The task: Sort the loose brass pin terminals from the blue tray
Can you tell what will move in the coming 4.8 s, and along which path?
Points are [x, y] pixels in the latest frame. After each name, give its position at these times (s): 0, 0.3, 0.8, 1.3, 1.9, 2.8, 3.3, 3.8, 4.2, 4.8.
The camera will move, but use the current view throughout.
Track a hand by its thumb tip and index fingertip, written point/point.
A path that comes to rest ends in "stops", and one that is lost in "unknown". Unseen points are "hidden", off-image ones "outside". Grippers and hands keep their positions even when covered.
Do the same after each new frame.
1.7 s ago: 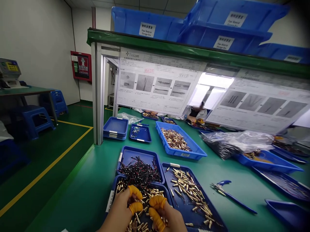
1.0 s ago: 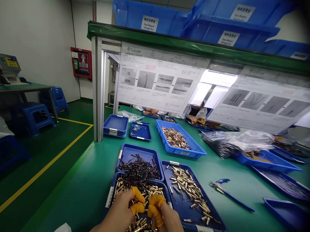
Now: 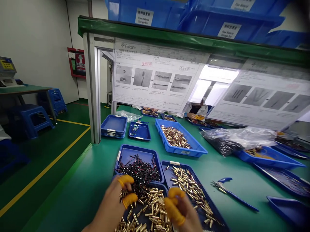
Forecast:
black wired component: hidden hidden [143, 204] [143, 209] [146, 211] hidden hidden hidden hidden hidden
left hand: [126, 197]/[132, 188] [114, 191]/[122, 187] [136, 208]/[142, 207] [141, 203]/[134, 199] [121, 226]/[140, 225] [134, 209]/[143, 221] [140, 213]/[143, 216] [138, 214]/[142, 215] [119, 207]/[132, 200] [132, 211]/[141, 208]
right hand: [163, 198]/[167, 196] [161, 200]/[160, 193] [141, 214]/[141, 213] [145, 209]/[145, 211] [149, 211]/[151, 223] [144, 213]/[146, 211] unknown

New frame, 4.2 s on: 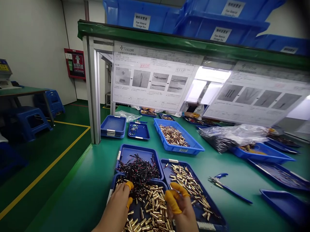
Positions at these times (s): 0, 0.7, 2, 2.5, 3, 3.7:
black wired component: hidden [146, 203] [132, 205] [149, 206] [149, 201] [145, 198]
left hand: [121, 205]/[133, 197] [134, 207]/[143, 203] [140, 206]/[141, 211] [132, 214]/[146, 221] [128, 215]/[142, 218] [140, 197]/[143, 193]
right hand: [167, 191]/[170, 186] [148, 207]/[146, 206] [145, 208]/[143, 211] [156, 198]/[156, 194] [154, 203]/[151, 205] [152, 208]/[145, 203]

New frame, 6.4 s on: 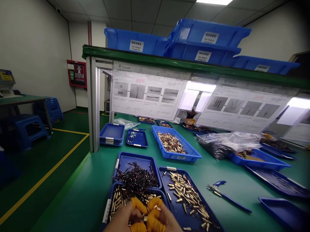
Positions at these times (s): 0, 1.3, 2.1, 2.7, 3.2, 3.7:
left hand: [143, 229]/[140, 218] [124, 220]/[135, 221] [137, 211]/[142, 215] unknown
right hand: [153, 212]/[153, 205] [160, 225]/[149, 221] [146, 218]/[142, 221] unknown

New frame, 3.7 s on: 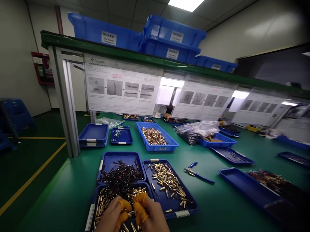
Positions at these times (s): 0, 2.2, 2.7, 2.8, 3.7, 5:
black wired component: hidden hidden hidden hidden [126, 210] [124, 219]
left hand: [120, 221]/[129, 209] [125, 223]/[128, 220] [90, 225]/[110, 220] [92, 225]/[111, 221] [111, 201]/[114, 200] [125, 209]/[122, 202]
right hand: [135, 205]/[134, 211] [130, 209]/[132, 205] [128, 224]/[116, 230] [129, 225]/[119, 229] [133, 213]/[128, 216] [124, 216]/[129, 222]

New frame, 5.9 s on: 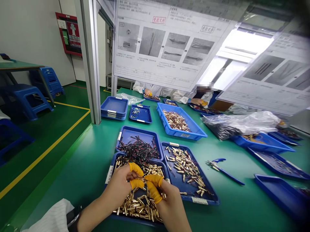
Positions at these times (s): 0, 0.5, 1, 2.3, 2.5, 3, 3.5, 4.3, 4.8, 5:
black wired component: hidden hidden hidden hidden hidden [146, 178] [147, 185] [146, 181] [142, 190] [145, 185]
left hand: [143, 182]/[143, 176] [138, 182]/[141, 181] [132, 185]/[147, 188] [124, 181]/[135, 183] [123, 182]/[135, 183] [143, 177]/[146, 174] [143, 182]/[150, 186] [142, 179]/[141, 186] [126, 189]/[136, 193] [126, 194]/[138, 196]
right hand: [148, 184]/[147, 190] [149, 185]/[148, 195] [148, 189]/[149, 192] [162, 171]/[161, 166] [145, 185]/[139, 184] [147, 178]/[147, 180] [142, 185]/[149, 186] [141, 184]/[149, 186] [156, 192]/[151, 190] [151, 186]/[150, 192]

